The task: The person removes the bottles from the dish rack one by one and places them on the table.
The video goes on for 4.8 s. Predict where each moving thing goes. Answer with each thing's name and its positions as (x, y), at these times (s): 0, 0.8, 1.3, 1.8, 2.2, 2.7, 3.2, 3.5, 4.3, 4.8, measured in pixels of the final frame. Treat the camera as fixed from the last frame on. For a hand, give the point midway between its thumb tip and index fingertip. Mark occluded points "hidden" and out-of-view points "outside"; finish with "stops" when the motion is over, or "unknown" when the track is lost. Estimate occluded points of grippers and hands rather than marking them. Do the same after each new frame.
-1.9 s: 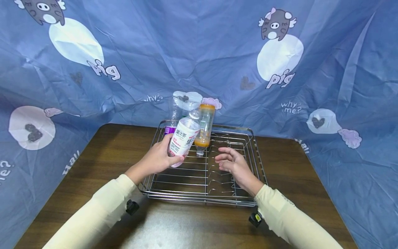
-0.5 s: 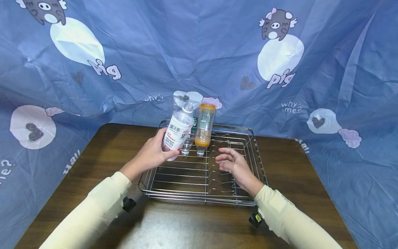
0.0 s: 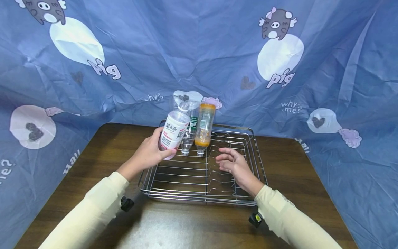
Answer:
clear bottle with white and pink label: (174, 131) (169, 129) (165, 128) (160, 125) (155, 124) (152, 124) (148, 124) (145, 124) (139, 126) (136, 128)
left hand: (171, 138) (166, 137) (164, 136) (158, 133) (154, 132) (152, 132) (148, 132) (146, 132) (142, 133) (139, 135)

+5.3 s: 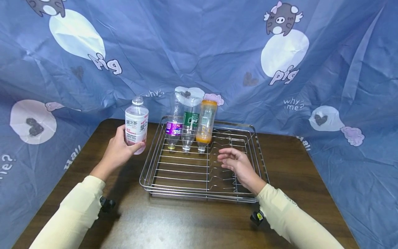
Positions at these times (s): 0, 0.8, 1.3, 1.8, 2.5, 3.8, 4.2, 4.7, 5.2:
clear bottle with white and pink label: (136, 127) (134, 131) (136, 133) (135, 136) (133, 142) stops
left hand: (138, 134) (135, 138) (136, 141) (136, 143) (136, 147) (137, 149) (128, 144) (129, 134) (146, 129)
right hand: (218, 155) (219, 155) (219, 155) (219, 155) (221, 154) (233, 156) (236, 156) (238, 156) (240, 155)

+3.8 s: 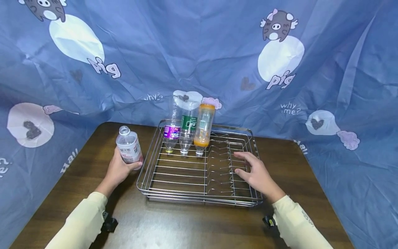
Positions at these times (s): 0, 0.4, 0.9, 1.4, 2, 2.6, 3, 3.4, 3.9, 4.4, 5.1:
left hand: (134, 152) (126, 147) (127, 136) (144, 132) (175, 137) (183, 131) (186, 129) (189, 130) (192, 132) (198, 133) (200, 129)
right hand: (231, 160) (234, 159) (235, 159) (237, 158) stops

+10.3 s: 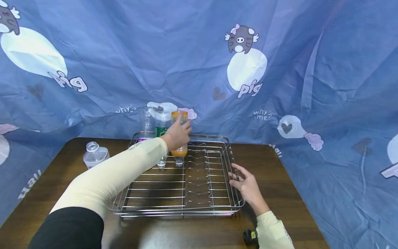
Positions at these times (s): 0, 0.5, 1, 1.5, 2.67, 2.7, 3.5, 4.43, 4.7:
clear bottle with orange label: (180, 138) (181, 137) (180, 137) (180, 137) (183, 137) (183, 137) (186, 141) (190, 143) (190, 144)
right hand: (227, 170) (227, 170) (226, 168) (226, 166) (226, 166) (226, 166) (226, 164) (226, 161) (226, 160)

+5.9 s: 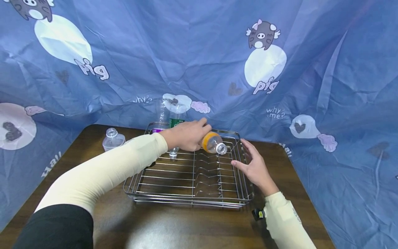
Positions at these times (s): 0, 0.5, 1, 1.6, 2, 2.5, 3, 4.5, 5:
clear bottle with orange label: (207, 139) (210, 139) (214, 140) (215, 141) (215, 141) (216, 142) (218, 143) stops
left hand: (202, 140) (206, 139) (211, 142) (212, 143) (212, 144) (213, 144) (214, 145) (216, 150) (214, 151)
right hand: (233, 149) (231, 148) (230, 147) (228, 147) (225, 146) (222, 147) (220, 147) (217, 153) (217, 153)

